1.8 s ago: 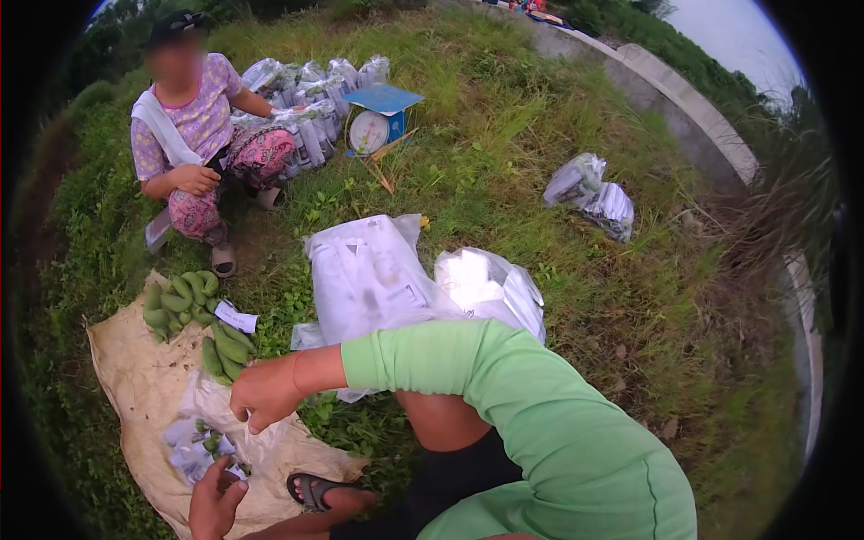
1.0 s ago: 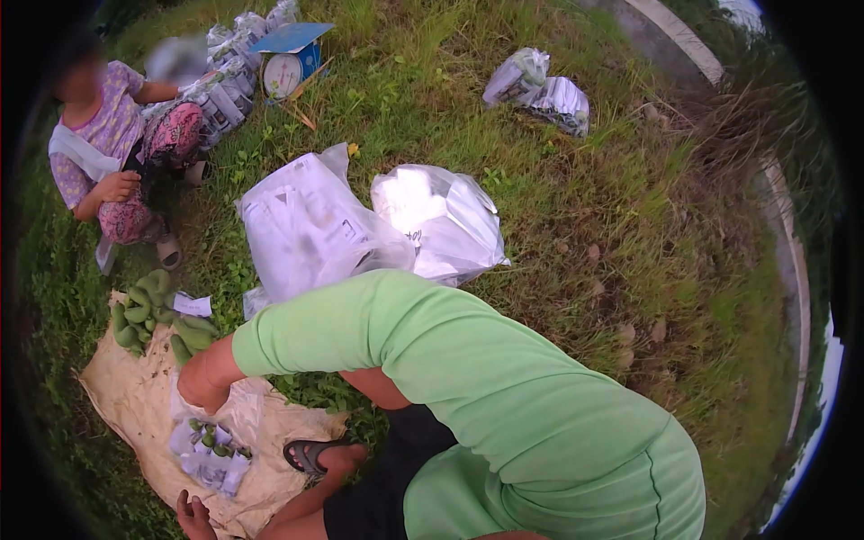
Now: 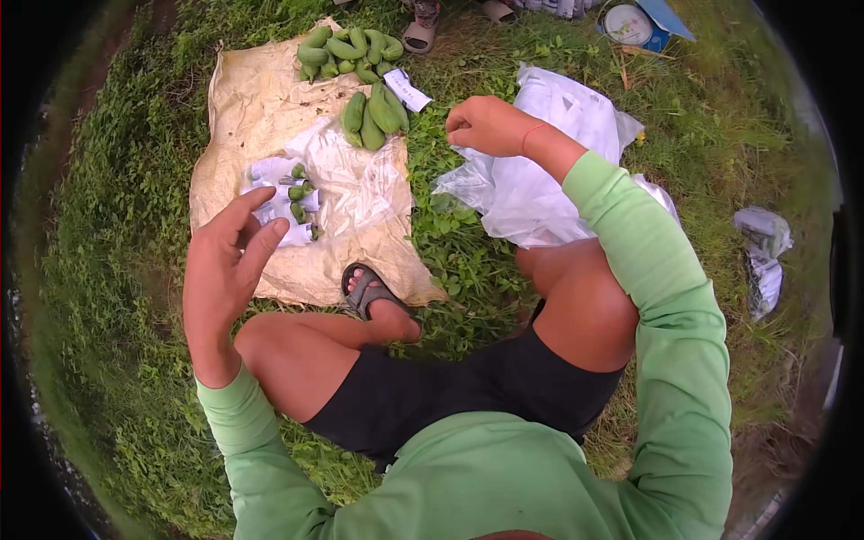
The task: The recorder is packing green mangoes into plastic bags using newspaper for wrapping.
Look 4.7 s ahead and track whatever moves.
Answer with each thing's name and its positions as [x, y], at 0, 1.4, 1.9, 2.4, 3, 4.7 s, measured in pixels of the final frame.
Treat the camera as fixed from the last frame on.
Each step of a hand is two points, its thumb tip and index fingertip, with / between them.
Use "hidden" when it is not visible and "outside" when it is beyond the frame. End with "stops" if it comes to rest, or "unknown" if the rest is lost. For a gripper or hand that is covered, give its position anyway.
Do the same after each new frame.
clear bag of newspaper-wrapped green mangoes: [283, 200] [283, 200] [274, 202] [279, 229] [279, 209] [284, 139]
left hand: [272, 223]/[259, 198] [293, 199]/[262, 171] [230, 185]/[248, 184] [176, 197]/[190, 202] [146, 135]/[162, 141] [469, 203]/[464, 156]
right hand: [452, 141]/[452, 133] [485, 209]/[484, 195] [484, 202]/[483, 189] [507, 167]/[507, 152] [511, 160]/[514, 146] [569, 120]/[561, 121]

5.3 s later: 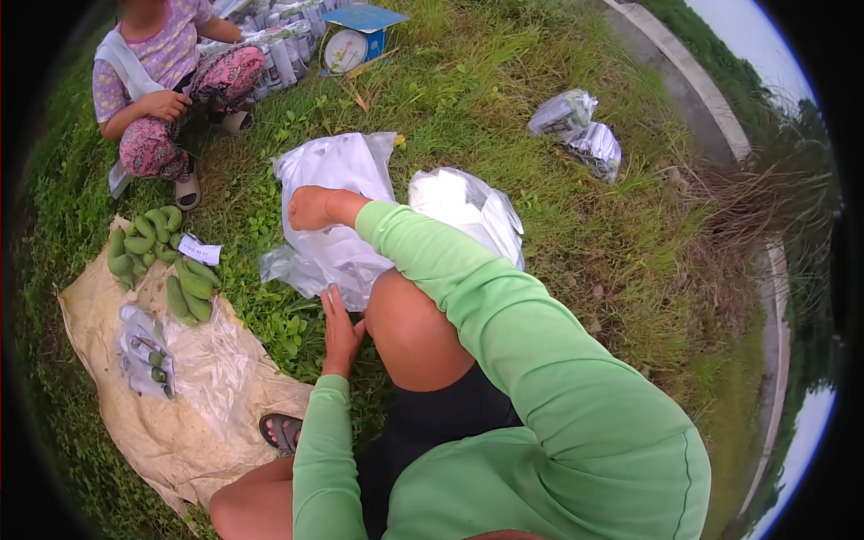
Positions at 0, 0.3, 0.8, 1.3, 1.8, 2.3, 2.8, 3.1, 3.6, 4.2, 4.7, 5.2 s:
large white plastic bag of newspaper sheets: [337, 189] [337, 189] [337, 189] [342, 213] [341, 214] [340, 202] [337, 188] [338, 204] [335, 222] [339, 216] [349, 210] [334, 174]
bunch of flat clear plastic bags: [489, 216] [489, 216] [489, 216] [470, 241] [549, 202] [387, 217] hidden hidden hidden hidden hidden hidden
plastic carrier bag with a white labeled pack: [452, 202] [452, 202] [452, 202] [452, 202] [452, 202] [452, 202] [452, 202] [452, 202] [452, 202] [460, 260] [521, 227] [360, 252]
left hand: [364, 318]/[331, 286] [363, 310]/[361, 296] [296, 297]/[276, 291] [332, 270]/[320, 241] [306, 232]/[301, 231] [330, 166]/[324, 173] [348, 196]/[342, 192] [303, 224]/[296, 204] [262, 306]/[256, 295] [283, 235]/[278, 232] [321, 144]/[320, 155] [306, 139]/[317, 151]
right hand: [300, 225]/[299, 224] [287, 233]/[288, 231] [469, 257]/[490, 218] [503, 250]/[499, 244] [581, 216]/[578, 209] [469, 212]/[446, 184] [332, 212]/[329, 198] [330, 273]/[322, 256] [491, 217]/[514, 198] [497, 285]/[493, 288] [594, 203]/[587, 204] [380, 173]/[364, 180]

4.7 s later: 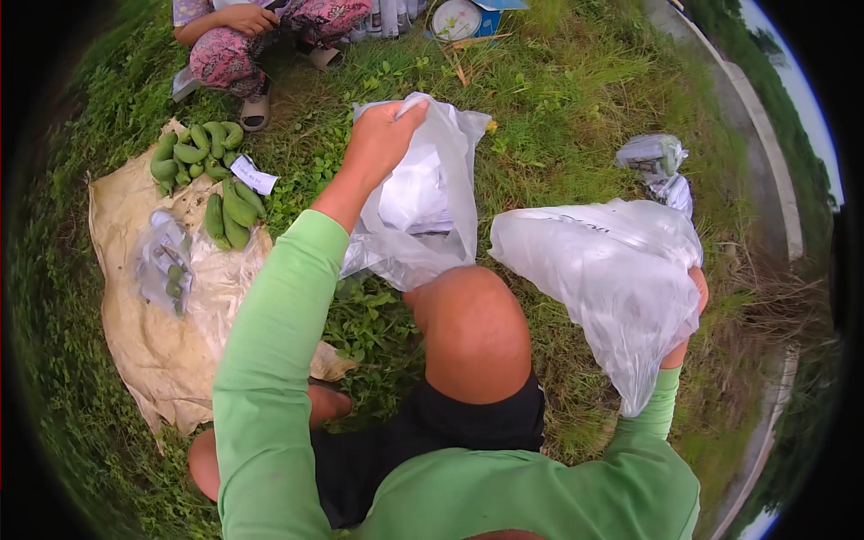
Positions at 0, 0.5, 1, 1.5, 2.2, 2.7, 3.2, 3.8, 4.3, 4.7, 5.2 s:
large white plastic bag of newspaper sheets: [425, 182] [418, 141] [410, 172] [408, 174] [420, 181] [422, 179] [412, 153] [430, 172] [428, 175] stops
plastic carrier bag with a white labeled pack: [607, 270] [438, 239] [451, 148] hidden hidden hidden hidden hidden hidden hidden hidden
crumpled clear plastic bag: [359, 254] [359, 254] [359, 254] [359, 254] [359, 254] [338, 224] [484, 187] hidden hidden hidden hidden
left hand: [426, 108]/[418, 119] [412, 98]/[417, 113] [412, 150]/[414, 142] [374, 275]/[380, 250] [361, 205]/[364, 203] [386, 221]/[387, 218] [371, 198]/[374, 193] [392, 262]/[400, 254] [376, 250]/[380, 236] [397, 260]/[403, 230] [423, 264]/[437, 233]
right hand: [673, 266]/[666, 266] [489, 164]/[471, 165] [451, 114]/[427, 108] [427, 179]/[437, 157] [457, 273]/[458, 241] [433, 256]/[431, 246] [467, 229]/[454, 217] [369, 218]/[367, 208] [413, 256]/[405, 233] [410, 234]/[408, 219] [413, 227]/[409, 215]

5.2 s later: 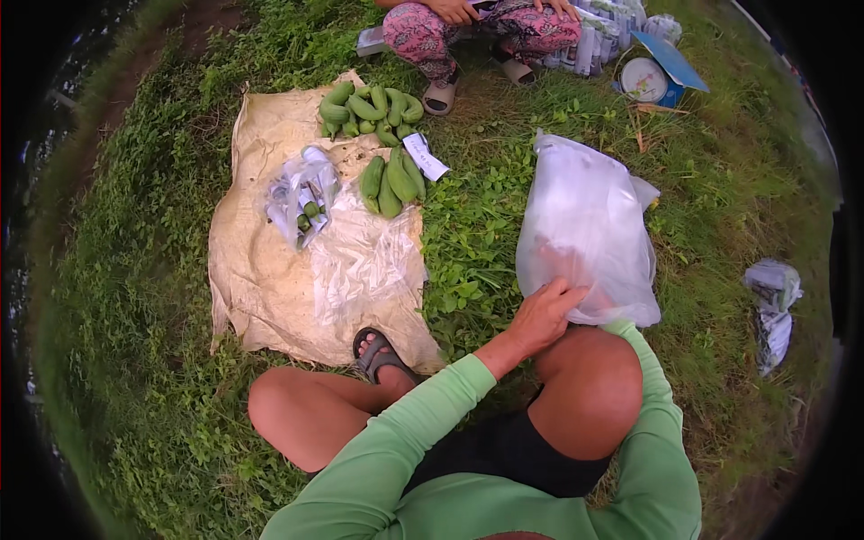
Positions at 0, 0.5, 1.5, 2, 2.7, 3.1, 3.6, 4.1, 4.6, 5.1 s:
large white plastic bag of newspaper sheets: [587, 229] [591, 232] [576, 225] [622, 240] [591, 265] [573, 250] [571, 269] stops
left hand: [559, 310]/[584, 289] [523, 309]/[543, 293] [539, 284]/[527, 276] [575, 215]/[577, 218] [605, 284]/[597, 261] [602, 315]/[600, 308] [335, 339]/[330, 313] [307, 374]/[284, 369] [314, 386]/[288, 376] [305, 388]/[280, 379]
right hand: [561, 271]/[559, 258] [560, 299]/[558, 290] [599, 290]/[592, 291] [703, 255]/[694, 254] [632, 289]/[622, 264] [590, 271]/[580, 272] [589, 282]/[566, 285] [593, 284]/[571, 281] [595, 285]/[569, 285] [585, 279]/[565, 286]

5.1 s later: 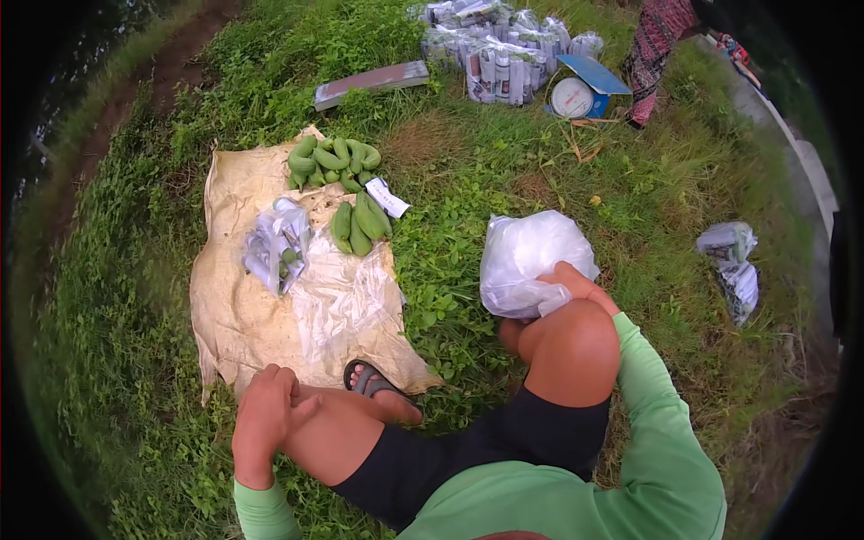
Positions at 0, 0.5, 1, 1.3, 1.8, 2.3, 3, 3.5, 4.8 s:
left hand: [313, 402]/[289, 397] [307, 354]/[288, 359] [340, 381]/[322, 380] outside outside outside outside outside [157, 477]/[178, 448]
right hand: [543, 271]/[528, 280] [553, 265]/[524, 273] [530, 283]/[533, 283] [540, 278]/[554, 274] [533, 288]/[545, 285] [534, 288]/[543, 284] [534, 288]/[539, 284] [535, 294]/[536, 287] [527, 318]/[517, 320]

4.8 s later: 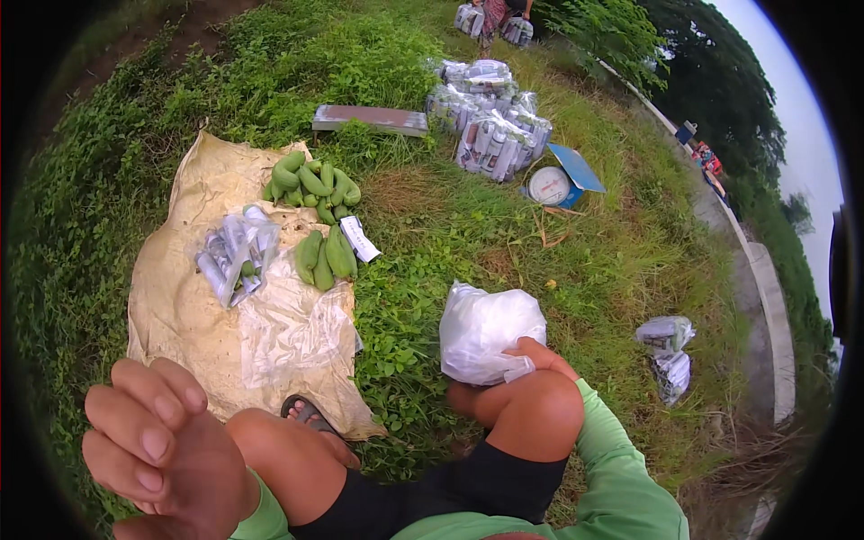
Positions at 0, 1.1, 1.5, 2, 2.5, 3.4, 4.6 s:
large white plastic bag of newspaper sheets: [490, 332] [489, 332] [490, 332] [493, 331] [492, 332] [494, 328] [339, 342]
left hand: [141, 536]/[167, 496] [262, 337]/[258, 345] [266, 342]/[259, 348] [281, 351]/[272, 355] [305, 360]/[295, 360] [284, 319]/[278, 326] [337, 277]/[344, 264]
right hand: [490, 382]/[476, 383] [512, 361]/[517, 355] [510, 358]/[523, 354] [516, 333]/[547, 327] [503, 374]/[515, 352] [521, 292]/[511, 288] [316, 266]/[308, 254]

